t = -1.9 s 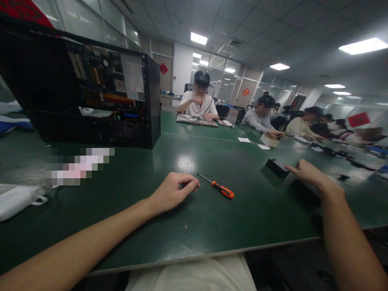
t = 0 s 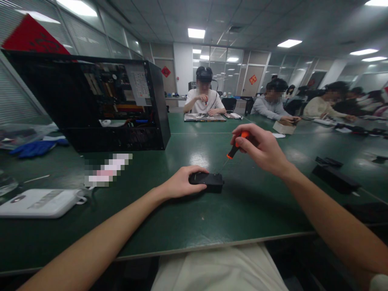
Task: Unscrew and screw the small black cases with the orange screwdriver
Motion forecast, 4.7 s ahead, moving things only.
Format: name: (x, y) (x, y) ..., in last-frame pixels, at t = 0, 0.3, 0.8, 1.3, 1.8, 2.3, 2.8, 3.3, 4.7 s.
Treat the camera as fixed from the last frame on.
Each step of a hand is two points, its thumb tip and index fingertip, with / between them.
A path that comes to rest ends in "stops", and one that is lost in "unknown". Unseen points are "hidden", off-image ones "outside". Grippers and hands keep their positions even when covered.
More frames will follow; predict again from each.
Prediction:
orange and black screwdriver: (234, 150) (211, 156) (211, 157) (210, 160) (211, 162) (210, 160) (214, 159) (222, 153) (219, 155)
right hand: (233, 142)/(231, 137) (210, 146)/(207, 142) (209, 149)/(206, 146) (210, 164)/(205, 165) (206, 162)/(200, 163) (208, 165)/(198, 162) (216, 158)/(207, 157) (223, 151)/(216, 151) (217, 154)/(210, 153)

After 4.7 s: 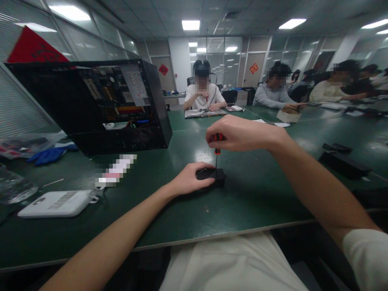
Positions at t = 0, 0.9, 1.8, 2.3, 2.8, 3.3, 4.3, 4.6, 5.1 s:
orange and black screwdriver: (218, 148) (246, 163) (234, 172) (246, 171) (242, 173) (239, 178) (247, 173) (241, 174) (240, 175)
small black case with circuit board: (212, 177) (210, 179) (210, 180) (211, 179) (210, 179) (210, 179) (206, 183) stops
left hand: (214, 180)/(216, 170) (217, 186)/(218, 173) (220, 186)/(220, 176) (221, 186)/(221, 176) (221, 186)/(221, 176) (221, 186)/(221, 176) (208, 187)/(211, 176) (208, 187)/(212, 176) (205, 188)/(210, 175)
right hand: (216, 147)/(210, 147) (252, 163)/(239, 167) (234, 179)/(229, 180) (245, 178)/(239, 180) (241, 181)/(234, 180) (235, 186)/(229, 184) (245, 178)/(240, 179) (240, 180)/(235, 177) (237, 180)/(232, 177)

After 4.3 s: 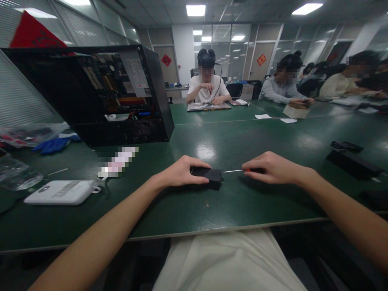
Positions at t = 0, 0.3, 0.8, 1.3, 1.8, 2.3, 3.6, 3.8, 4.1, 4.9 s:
orange and black screwdriver: (249, 170) (244, 171) (242, 171) (243, 171) (231, 172) (227, 172) (262, 172) (260, 171) (257, 174) (243, 174)
small black case with circuit board: (207, 178) (207, 178) (208, 177) (209, 180) (211, 180) (212, 179) (217, 173) stops
flat black case lid: (207, 173) (207, 173) (207, 173) (209, 175) (211, 177) (212, 175) (216, 168) stops
left hand: (209, 183)/(213, 171) (209, 183)/(213, 171) (206, 183)/(211, 170) (206, 185)/(212, 172) (209, 188)/(216, 174) (202, 183)/(207, 170) (210, 176)/(210, 166) stops
right hand: (247, 175)/(242, 175) (242, 176)/(236, 173) (239, 176)/(234, 173) (242, 175)/(236, 173) (229, 176)/(223, 173) (229, 176)/(219, 172) (264, 176)/(253, 173) (262, 176)/(251, 172) (258, 178)/(248, 174) (243, 180)/(240, 175)

